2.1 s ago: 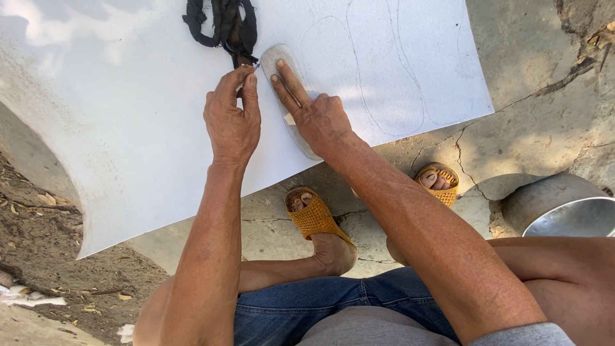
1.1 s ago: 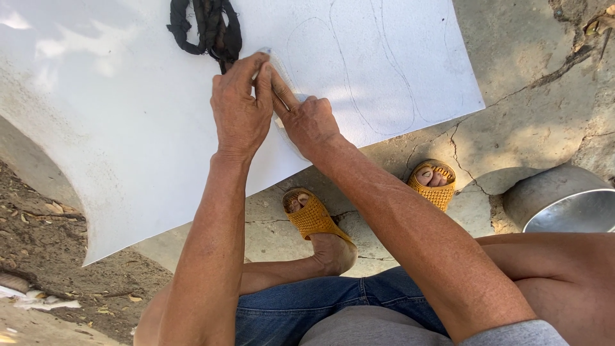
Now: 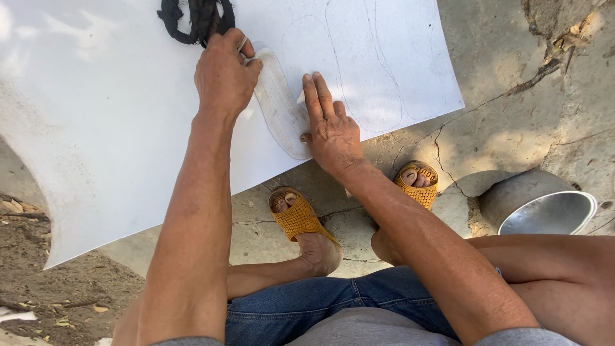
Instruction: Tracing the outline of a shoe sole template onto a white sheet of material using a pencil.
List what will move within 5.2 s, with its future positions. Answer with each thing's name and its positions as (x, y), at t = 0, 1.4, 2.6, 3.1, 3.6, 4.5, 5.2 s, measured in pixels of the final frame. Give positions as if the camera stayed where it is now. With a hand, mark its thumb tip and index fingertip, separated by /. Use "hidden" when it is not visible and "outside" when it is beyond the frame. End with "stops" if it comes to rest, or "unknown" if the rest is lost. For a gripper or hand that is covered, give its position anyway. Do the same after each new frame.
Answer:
grey shoe sole template: (280, 104) (211, 114) (235, 130) (235, 130) (235, 130) (236, 128) (238, 123)
thin blue-tipped pencil: (241, 45) hidden hidden hidden hidden (223, 149) (222, 147)
black cloth-wrapped scissors bunched with a flat blade: (201, 10) (201, 10) outside outside (70, 88) (75, 155) (75, 155)
left hand: (255, 63)/(249, 58) (247, 168)/(246, 158) (239, 59)/(191, 34) (187, 12)/outside (124, 131)/(98, 133) (240, 151)/(235, 149) (238, 147)/(238, 145)
right hand: (307, 137)/(310, 79) (327, 165)/(312, 116) (299, 171)/(285, 129) (303, 171)/(289, 128) (303, 172)/(287, 133) (291, 186)/(284, 168) (291, 178)/(284, 161)

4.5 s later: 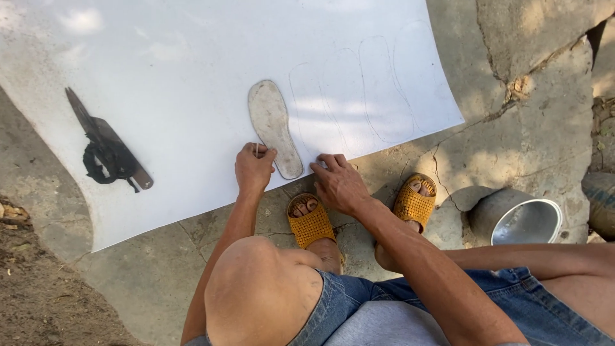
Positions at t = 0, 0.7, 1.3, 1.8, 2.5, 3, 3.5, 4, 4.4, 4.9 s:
thin blue-tipped pencil: (257, 150) (257, 147) (255, 146) (257, 147) (262, 157) (273, 169) (270, 164) hidden hidden hidden
left hand: (273, 152)/(267, 152) (272, 148)/(271, 148) (272, 145)/(266, 141) (272, 146)/(266, 142) (276, 154)/(275, 159) (287, 173)/(285, 176) (287, 169)/(279, 177) (271, 100)/(255, 91) (271, 100)/(254, 90) (273, 147)/(266, 142)

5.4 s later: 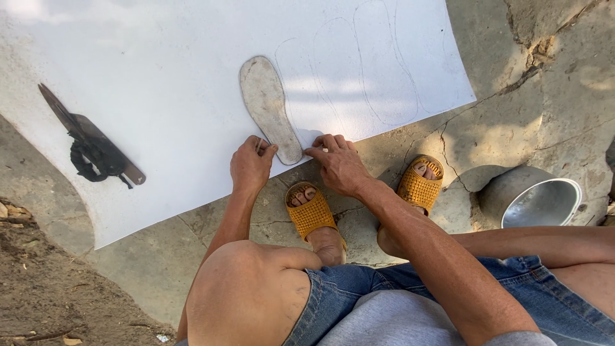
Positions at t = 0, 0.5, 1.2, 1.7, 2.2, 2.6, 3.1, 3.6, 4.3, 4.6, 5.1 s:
thin blue-tipped pencil: (258, 145) (262, 146) (263, 145) hidden hidden hidden (242, 110) (290, 152) (298, 151) stops
left hand: (274, 146)/(267, 149) (276, 149)/(273, 153) (278, 148)/(272, 152) (268, 119)/(260, 92) (271, 114)/(268, 83) (270, 114)/(266, 82) (242, 104)/(258, 112) (300, 146)/(298, 150) (304, 149)/(302, 147) stops
right hand: (326, 166)/(308, 155) (326, 165)/(307, 155) (326, 165)/(298, 148) (317, 167)/(289, 146) (316, 174)/(288, 146) (315, 183)/(291, 154) (313, 186)/(292, 155) (317, 180)/(292, 153) (316, 180)/(297, 159) stops

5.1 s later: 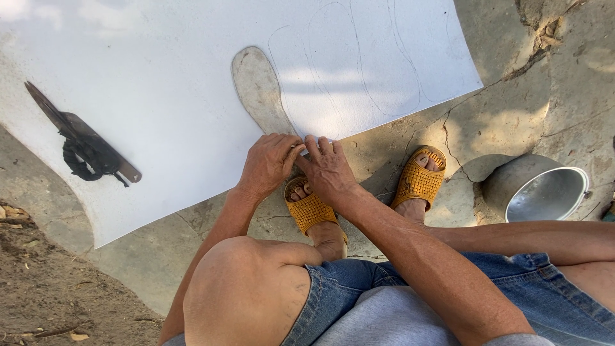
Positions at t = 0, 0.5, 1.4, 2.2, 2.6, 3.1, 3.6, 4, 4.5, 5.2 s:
thin blue-tipped pencil: (295, 145) (283, 133) (277, 127) (277, 122) (274, 109) (270, 98) (269, 85) (267, 83) (261, 74) (249, 58)
left hand: (302, 145)/(301, 143) (289, 133)/(288, 130) (285, 124)/(283, 123) (285, 122)/(284, 119) (280, 111)/(278, 111) (277, 97)/(274, 96) (279, 83)/(276, 83) (279, 81)/(274, 81) (274, 71)/(269, 71) (265, 52)/(261, 53)
right hand: (314, 170)/(298, 152) (314, 172)/(291, 150) (313, 170)/(292, 151) (301, 169)/(289, 153) (292, 161)/(279, 138) (291, 154)/(278, 138) (294, 149)/(275, 132) (295, 146)/(268, 119) (293, 139)/(263, 111) (295, 135)/(256, 92)

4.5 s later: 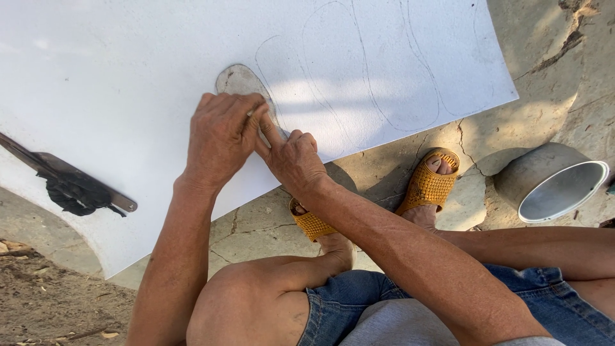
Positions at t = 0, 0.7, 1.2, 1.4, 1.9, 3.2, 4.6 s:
thin blue-tipped pencil: (253, 111) (237, 95) (221, 81) (226, 86) (217, 89) (209, 106) (263, 165)
left hand: (268, 106)/(262, 105) (255, 87)/(249, 85) (230, 77)/(228, 73) (236, 81)/(232, 76) (225, 85)/(223, 81) (220, 117)/(215, 117) (276, 177)/(275, 175)
right hand: (294, 157)/(258, 130) (296, 153)/(248, 113) (300, 135)/(244, 106) (299, 135)/(245, 106) (301, 134)/(245, 105) (295, 148)/(246, 109) (296, 142)/(246, 110)

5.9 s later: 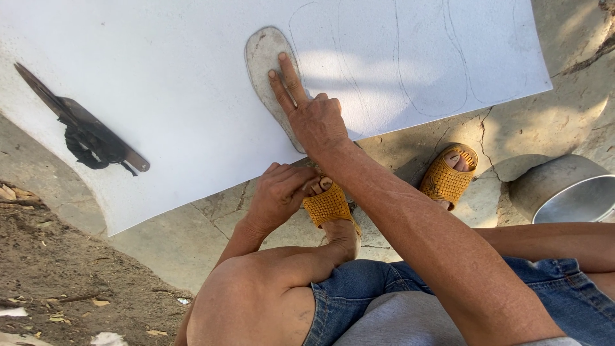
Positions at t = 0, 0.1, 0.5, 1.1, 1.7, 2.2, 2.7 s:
thin blue-tipped pencil: hidden hidden (313, 160) (312, 161) (299, 162) (292, 159) (276, 145)
left hand: (313, 179)/(315, 175) (311, 180)/(312, 171) (311, 166)/(316, 161) (306, 170)/(314, 163) (299, 167)/(300, 163) (293, 162)/(292, 158) (282, 143)/(281, 142)

